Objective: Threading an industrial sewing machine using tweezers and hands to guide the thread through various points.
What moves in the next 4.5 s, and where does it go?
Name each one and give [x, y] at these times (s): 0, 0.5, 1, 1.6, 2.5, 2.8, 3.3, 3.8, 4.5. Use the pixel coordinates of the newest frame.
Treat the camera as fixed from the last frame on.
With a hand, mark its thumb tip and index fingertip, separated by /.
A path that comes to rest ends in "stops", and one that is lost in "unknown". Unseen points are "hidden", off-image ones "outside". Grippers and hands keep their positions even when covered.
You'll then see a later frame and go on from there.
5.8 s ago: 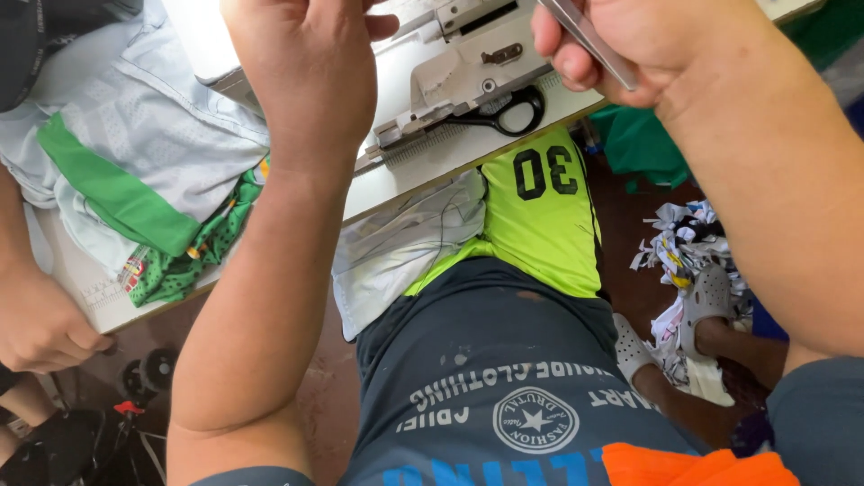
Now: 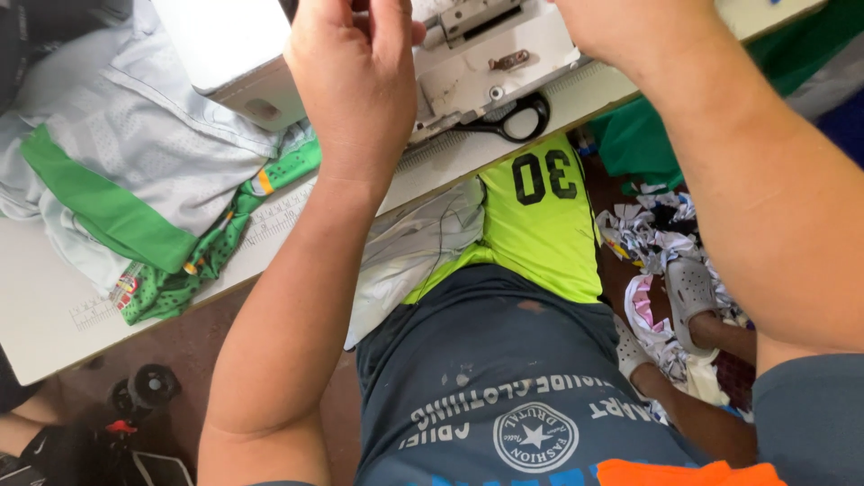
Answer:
left hand: outside/[393, 22] outside/[394, 0] outside outside [373, 37]/[371, 54] [389, 18]/[382, 35] outside/[387, 16] stops

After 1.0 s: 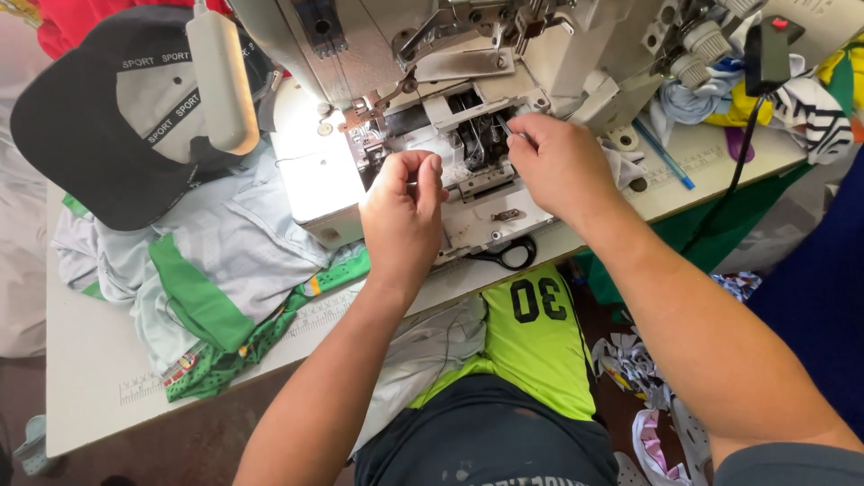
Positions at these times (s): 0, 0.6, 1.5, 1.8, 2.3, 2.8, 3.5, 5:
thin white thread: [459, 173] [460, 160] [474, 147] stops
left hand: [429, 159]/[436, 165] [426, 159]/[433, 166] [417, 192]/[414, 201] [429, 183]/[423, 191] [434, 173]/[428, 182] [433, 173]/[427, 183] [432, 173]/[426, 184] [421, 173]/[416, 186]
right hand: [509, 141]/[501, 133] [511, 138]/[504, 130] [511, 139]/[503, 124] [511, 132]/[502, 126] [523, 149]/[518, 137] stops

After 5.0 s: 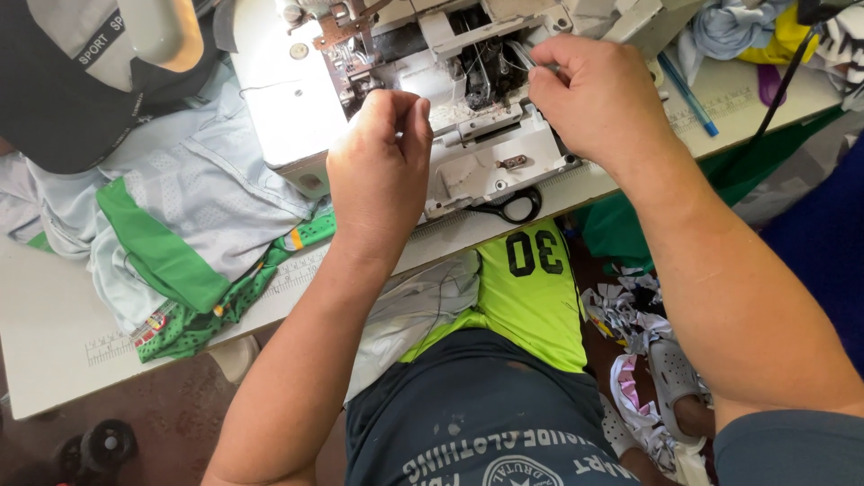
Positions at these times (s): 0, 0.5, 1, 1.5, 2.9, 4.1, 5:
metal bent-tip tweezers: [529, 63] [528, 65] [530, 65] [527, 64] [534, 70] [507, 67] [500, 59]
left hand: [419, 107]/[412, 123] [420, 106]/[412, 122] [421, 105]/[413, 122] [420, 106]/[411, 121] [387, 51]/[377, 92] [402, 64]/[388, 94] [399, 66]/[390, 89]
right hand: [538, 73]/[526, 62] [537, 73]/[524, 62] [537, 75]/[526, 65] [537, 72]/[524, 65] [535, 83]/[528, 79] [518, 85]/[519, 87] [522, 82]/[515, 84]

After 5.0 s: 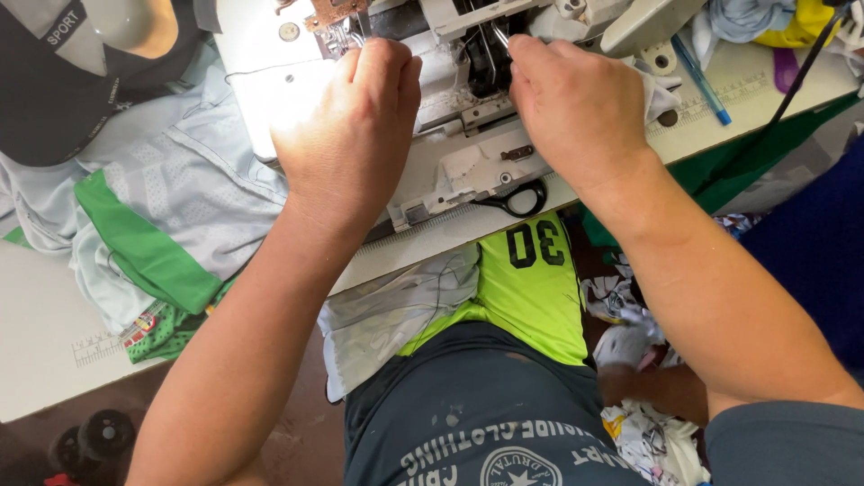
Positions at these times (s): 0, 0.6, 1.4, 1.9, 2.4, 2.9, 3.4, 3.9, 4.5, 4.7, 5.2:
metal bent-tip tweezers: [505, 40] [503, 40] [516, 59] [542, 61] [539, 60] [538, 53] [535, 51] [529, 41] [539, 75] [508, 52] [507, 51]
thin white thread: [487, 57] [488, 53] [492, 54] [491, 54] [490, 58] [490, 55] [489, 53] [488, 54] [487, 55] [486, 56] [472, 70]
left hand: [398, 49]/[388, 74] [402, 52]/[389, 72] [408, 55]/[393, 73] [404, 56]/[392, 73] [402, 54]/[392, 71] [404, 54]/[392, 67] [386, 45]/[376, 61] [384, 50]/[374, 67] [386, 46]/[374, 66] [387, 49]/[375, 68] [397, 68]/[389, 86]
right hand: [528, 66]/[521, 69] [524, 62]/[521, 74] [531, 76]/[530, 69] [548, 68]/[545, 75] [545, 64]/[536, 54] [544, 58]/[535, 47] [538, 53]/[527, 43] [534, 52]/[532, 39] [539, 75]/[531, 61] [525, 67]/[523, 68] [525, 64]/[514, 61]

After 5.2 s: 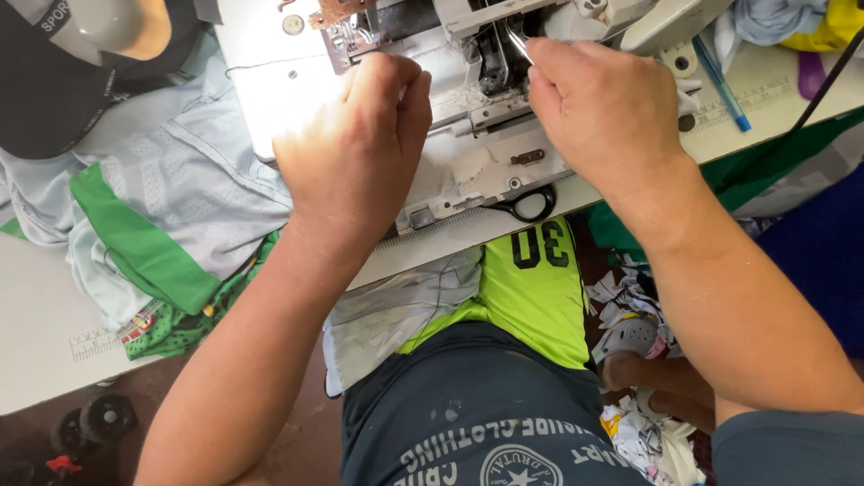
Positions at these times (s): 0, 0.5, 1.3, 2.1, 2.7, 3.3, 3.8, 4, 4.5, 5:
metal bent-tip tweezers: [522, 49] [528, 56] [582, 95] [611, 108] [625, 117] [633, 105] [640, 93] [642, 91] [639, 93] [621, 98]
thin white thread: [486, 70] [478, 109] [512, 127] [528, 118] [540, 100] [536, 99] [525, 103] hidden hidden hidden
left hand: [407, 67]/[398, 86] [432, 119]/[422, 139] [497, 169]/[479, 178] [513, 134]/[506, 159] [537, 121]/[527, 146] [538, 136]/[532, 156] [518, 143]/[514, 153] [506, 146]/[501, 155] [526, 117]/[519, 135] [512, 111]/[509, 134]
right hand: [541, 64]/[530, 60] [549, 75]/[536, 57] [581, 113]/[586, 83] [620, 120]/[612, 98] [629, 121]/[616, 102] [641, 113]/[631, 96] [646, 106]/[645, 85] [648, 104]/[646, 86] [639, 104]/[640, 93] [627, 108]/[617, 106]

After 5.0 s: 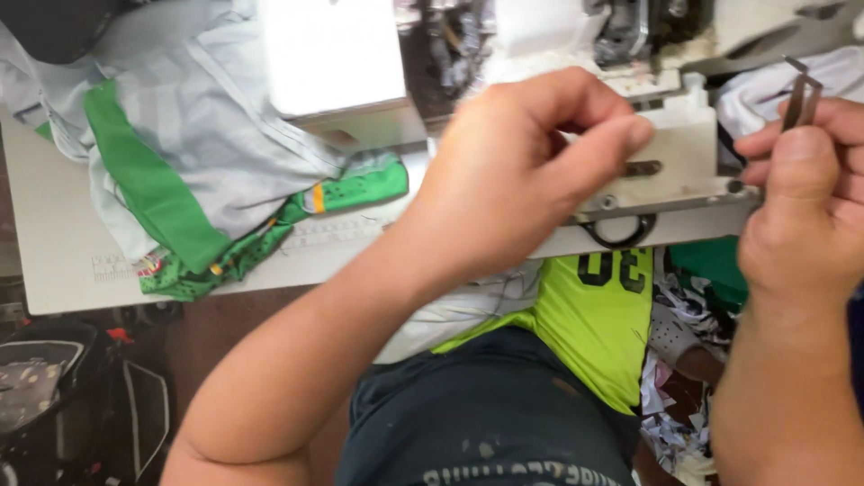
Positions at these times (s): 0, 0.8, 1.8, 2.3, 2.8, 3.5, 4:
metal bent-tip tweezers: [799, 111] hidden hidden hidden [697, 194] [647, 133] hidden
thin white thread: hidden hidden [650, 156] [649, 168] [624, 115] hidden hidden
left hand: [643, 126]/[624, 156] [559, 140]/[517, 158] [636, 112]/[607, 134] [640, 124]/[607, 148] [577, 134]/[575, 143] [552, 204]/[561, 196] [554, 204]/[558, 193]
right hand: [805, 129]/[786, 120] [811, 91]/[785, 115] [683, 198]/[669, 181] [678, 197]/[661, 186] [690, 120]/[673, 132] [657, 60]/[617, 112] [668, 85]/[642, 86]

